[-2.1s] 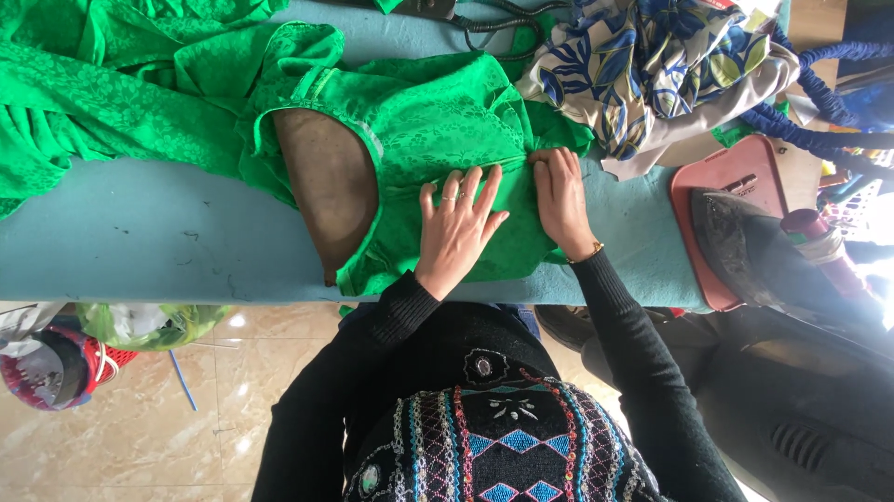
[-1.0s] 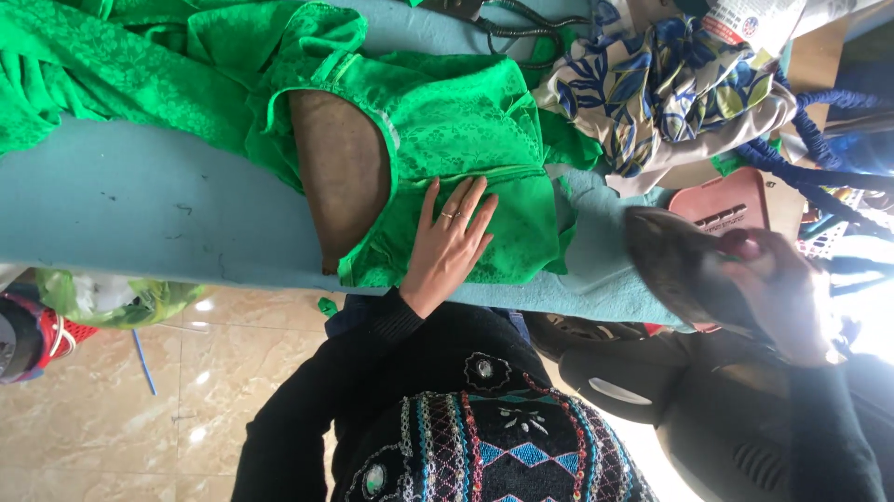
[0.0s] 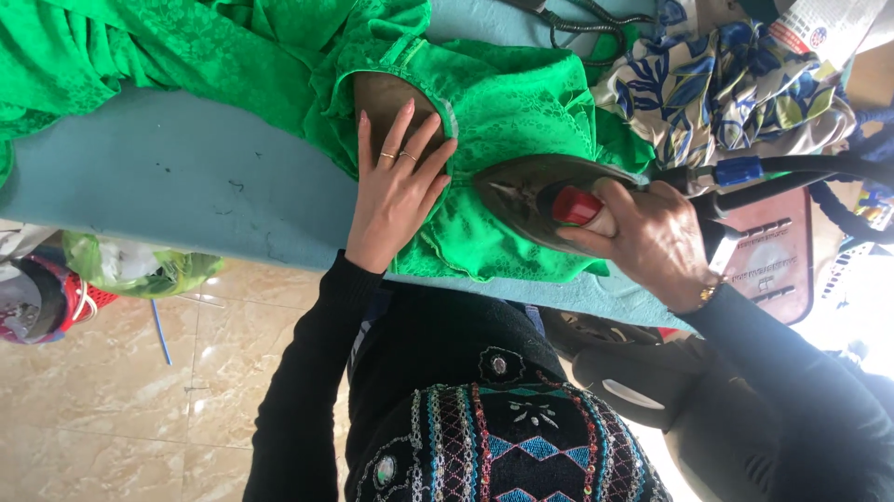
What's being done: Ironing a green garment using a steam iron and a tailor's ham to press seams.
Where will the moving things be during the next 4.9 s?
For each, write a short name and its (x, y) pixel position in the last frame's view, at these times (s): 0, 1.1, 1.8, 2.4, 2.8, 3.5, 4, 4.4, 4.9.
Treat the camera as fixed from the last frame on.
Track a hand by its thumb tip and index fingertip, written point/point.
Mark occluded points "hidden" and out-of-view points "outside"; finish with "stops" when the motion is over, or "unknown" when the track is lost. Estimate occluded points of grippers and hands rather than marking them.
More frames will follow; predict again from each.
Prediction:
steam iron with red handle: (573, 209) (532, 177) (489, 184) (457, 189) (447, 210) (496, 251) (486, 236) (415, 178) (434, 196)
green patterned garment: (482, 112) (479, 86) (459, 96) (457, 101) (467, 112) stops
left hand: (450, 172)/(454, 145) (409, 78)/(396, 56) (382, 241)/(372, 240) (426, 287)/(427, 256) (369, 290)/(364, 284) (379, 267)/(361, 260) (371, 254)/(362, 253) (366, 255)/(359, 256) (339, 263)/(342, 266)
right hand: (562, 233)/(601, 195) (514, 189)/(574, 164) (506, 216)/(540, 172) (466, 212)/(516, 170) (462, 231)/(510, 203) (499, 274)/(542, 249) (493, 263)/(536, 227) (427, 204)/(480, 182) (446, 226)/(492, 197)

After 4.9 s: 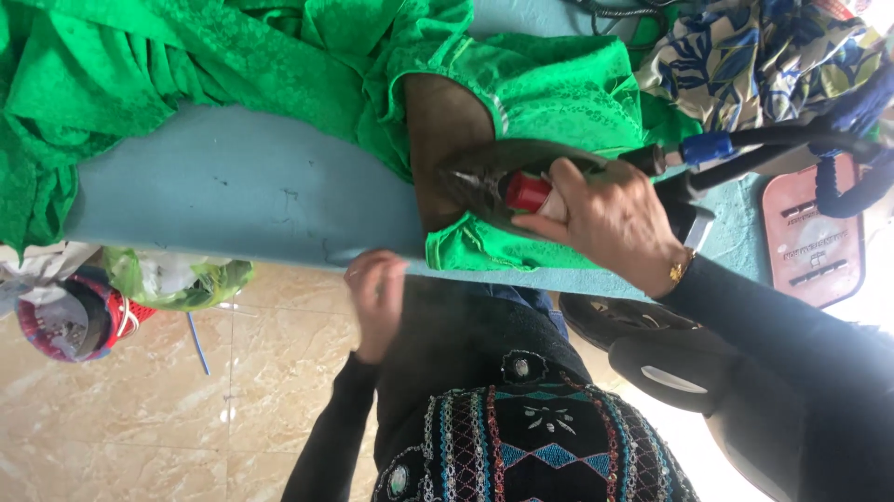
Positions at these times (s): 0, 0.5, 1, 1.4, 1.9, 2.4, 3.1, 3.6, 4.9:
steam iron with red handle: (538, 188) (561, 220) (619, 268) (578, 193) (560, 185) (547, 183) (514, 154) (546, 200) (822, 252)
green patterned garment: (524, 91) (524, 91) (524, 91) (529, 85) (514, 77) (502, 79) (501, 80) (514, 111) (514, 111)
brown tailor's ham: (444, 137) (444, 137) (444, 137) (444, 137) (444, 137) (444, 137) (444, 137) (444, 137) (478, 157)
left hand: (398, 264)/(400, 266) (318, 247)/(341, 249) (401, 171)/(404, 132) (456, 89)/(459, 49) (479, 47)/(435, 61) (436, 59)/(427, 68) (414, 28)/(420, 48) (302, 83)/(323, 93) (465, 190)/(445, 170)
right hand: (515, 219)/(561, 188) (549, 255)/(590, 223) (619, 282)/(645, 242) (575, 202)/(614, 175) (552, 173)/(600, 164) (539, 166)/(589, 163) (502, 134)/(555, 129) (538, 202)/(582, 182) (859, 224)/(882, 195)

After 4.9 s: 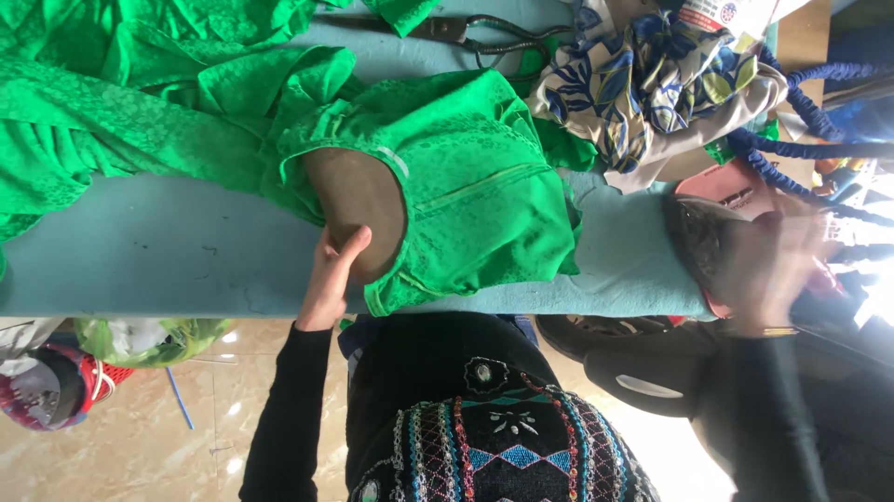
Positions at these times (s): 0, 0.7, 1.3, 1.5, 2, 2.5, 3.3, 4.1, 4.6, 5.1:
steam iron with red handle: (733, 251) (762, 266) stops
green patterned garment: (440, 153) (439, 183) (375, 166) (385, 160) (418, 105) (419, 117) (421, 149) (415, 169) (411, 170) (418, 165)
brown tailor's ham: (358, 202) (356, 245) (350, 284) (330, 277) hidden hidden (373, 221) (349, 217) (348, 201) (358, 228)
left hand: (366, 231)/(354, 212) (351, 276)/(353, 243) (325, 249)/(352, 235) (310, 239)/(336, 229) (335, 167)/(389, 154) (360, 192)/(371, 186) (400, 239)/(363, 173) (411, 230)/(359, 184) (370, 203)/(344, 183) (500, 275)/(503, 232)
right hand: (747, 224)/(758, 195) (412, 142)/(436, 143) (413, 166)/(421, 133) (566, 184)/(561, 166) (542, 311)/(549, 312) (581, 266)/(619, 239) (547, 292)/(549, 283) (551, 273)/(578, 241) (566, 190)/(565, 186) (541, 234)/(570, 222)

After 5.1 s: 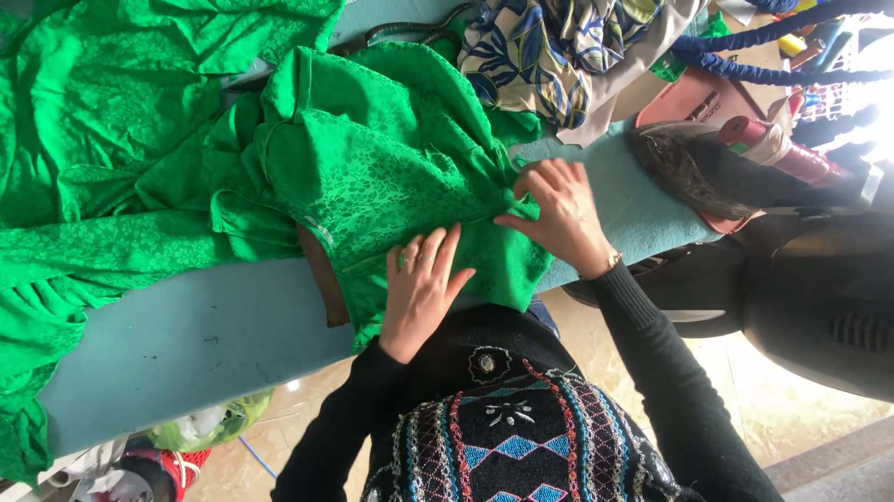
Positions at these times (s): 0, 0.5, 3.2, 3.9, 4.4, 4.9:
left hand: (473, 269)/(460, 228) (492, 255)/(474, 213) (358, 283)/(300, 258) (339, 278)/(307, 256) (357, 276)/(303, 253) (498, 245)/(484, 197)
right hand: (498, 216)/(521, 195) (591, 160)/(603, 166) (526, 195)/(525, 178) (511, 179)/(518, 186) (516, 178)/(524, 160) (521, 201)/(519, 180)

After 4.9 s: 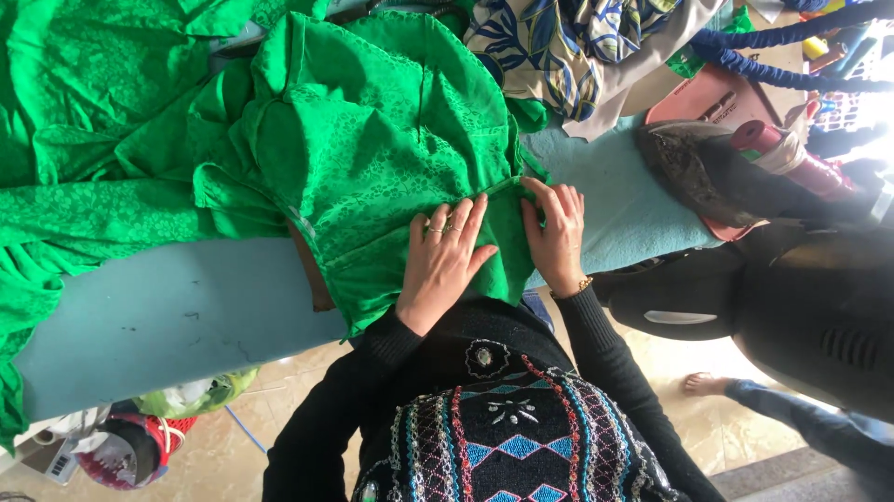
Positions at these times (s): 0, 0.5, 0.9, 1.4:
left hand: (497, 246)/(487, 195) (518, 242)/(496, 193) (520, 237)/(511, 192) (511, 236)/(499, 192)
right hand: (525, 201)/(524, 179) (528, 223)/(526, 205) (528, 200)/(525, 190) (511, 169)/(519, 167)

